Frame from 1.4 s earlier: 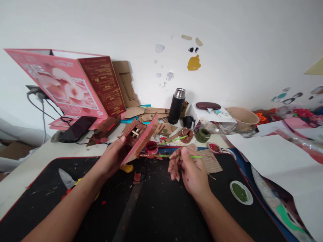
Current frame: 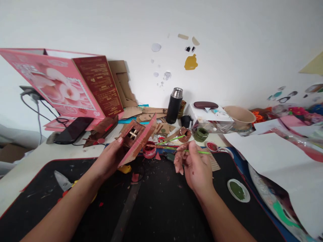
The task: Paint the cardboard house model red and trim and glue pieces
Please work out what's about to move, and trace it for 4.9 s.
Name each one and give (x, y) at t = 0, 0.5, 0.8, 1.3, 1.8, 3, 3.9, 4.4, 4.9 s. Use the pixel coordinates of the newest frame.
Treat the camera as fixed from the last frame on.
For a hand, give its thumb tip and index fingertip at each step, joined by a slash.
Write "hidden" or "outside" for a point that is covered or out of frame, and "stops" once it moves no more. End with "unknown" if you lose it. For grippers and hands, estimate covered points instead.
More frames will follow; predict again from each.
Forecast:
green-handled paintbrush: (181, 150) (189, 147) (192, 145) (186, 148) (173, 156) (174, 155) (173, 155) (174, 154) (163, 162)
left hand: (127, 136)/(134, 131) (125, 137)/(133, 140) (126, 137)/(133, 142) (126, 137)/(133, 140) (126, 136)/(133, 137) (125, 136)/(132, 139) (128, 137)/(133, 139) (131, 137)/(135, 140) (130, 137)/(133, 143)
right hand: (193, 139)/(178, 151) (204, 135)/(187, 144) (208, 132)/(192, 141) (199, 136)/(183, 147) (181, 146)/(169, 158) (183, 145)/(172, 158) (181, 145)/(170, 157) (183, 144)/(172, 154) (170, 151)/(160, 165)

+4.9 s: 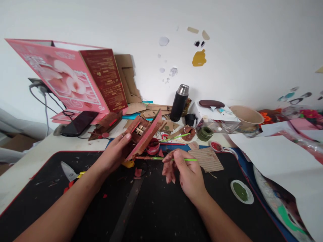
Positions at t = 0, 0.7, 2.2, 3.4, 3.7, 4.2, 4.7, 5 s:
green-handled paintbrush: (168, 159) (169, 156) (173, 154) (166, 157) (170, 155) (164, 159) stops
left hand: (135, 133)/(137, 139) (133, 130)/(137, 134) (131, 130)/(137, 133) stops
right hand: (175, 149)/(165, 162) (177, 147)/(167, 159) (182, 146)/(170, 156) (174, 148)/(165, 160) (178, 147)/(168, 157) (172, 149)/(163, 161) stops

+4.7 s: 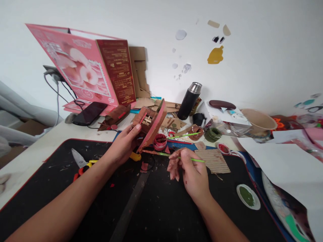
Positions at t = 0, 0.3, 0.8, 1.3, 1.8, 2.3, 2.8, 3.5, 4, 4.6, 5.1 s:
green-handled paintbrush: (174, 156) (174, 156) (180, 153) (176, 155) (179, 153) (172, 156) (174, 156) (181, 153) (178, 154) (178, 155) (182, 153)
right hand: (182, 148)/(170, 158) (183, 148)/(171, 158) (189, 146)/(176, 155) (184, 147)/(173, 157) (189, 146)/(176, 155) (180, 149)/(169, 160) (182, 148)/(171, 159) (191, 145)/(178, 155) (187, 146)/(175, 157) (186, 148)/(174, 157) (192, 144)/(178, 154)

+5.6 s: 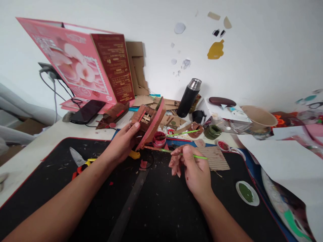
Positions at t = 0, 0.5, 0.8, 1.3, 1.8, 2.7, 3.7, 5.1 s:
green-handled paintbrush: (176, 153) (177, 152) (179, 151) (175, 153) (181, 150) (182, 150) (183, 150) (190, 147)
right hand: (184, 144)/(173, 155) (184, 144)/(173, 154) (189, 143)/(176, 152) (182, 146)/(171, 157) (191, 142)/(178, 151) (191, 142)/(178, 152) (193, 143)/(179, 152) (205, 139)/(187, 148)

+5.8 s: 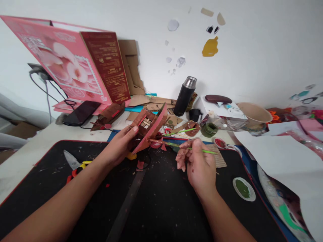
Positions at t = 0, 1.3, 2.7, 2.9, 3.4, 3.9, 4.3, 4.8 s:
green-handled paintbrush: (184, 147) (187, 147) (191, 144) (196, 144) (191, 145) (197, 143) (194, 143) (198, 142)
right hand: (196, 138)/(181, 147) (201, 138)/(184, 147) (202, 135)/(187, 145) (208, 134)/(193, 143) (202, 135)/(187, 145) (213, 133)/(194, 142) (205, 133)/(191, 144) (213, 133)/(194, 142)

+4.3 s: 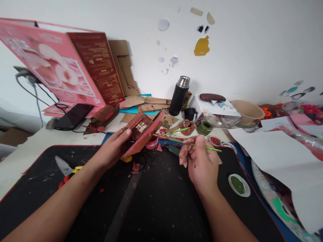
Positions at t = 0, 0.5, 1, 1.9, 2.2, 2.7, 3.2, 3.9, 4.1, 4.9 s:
green-handled paintbrush: (188, 143) (191, 142) (193, 141) (192, 141) (193, 142) (190, 143) (197, 140) stops
left hand: (135, 127)/(143, 125) (134, 127)/(141, 129) (134, 127)/(138, 131) (134, 129)/(139, 128) (134, 127)/(139, 128) (134, 127)/(139, 125) (133, 126)/(136, 132) (133, 128)/(138, 130) (133, 127)/(137, 129) (127, 127)/(135, 127)
right hand: (197, 133)/(185, 143) (205, 132)/(188, 142) (208, 132)/(191, 141) (205, 132)/(189, 141) (208, 133)/(191, 142) (202, 132)/(188, 142) (213, 130)/(194, 141) (210, 130)/(193, 139) (210, 130)/(192, 140) (215, 129)/(194, 140)

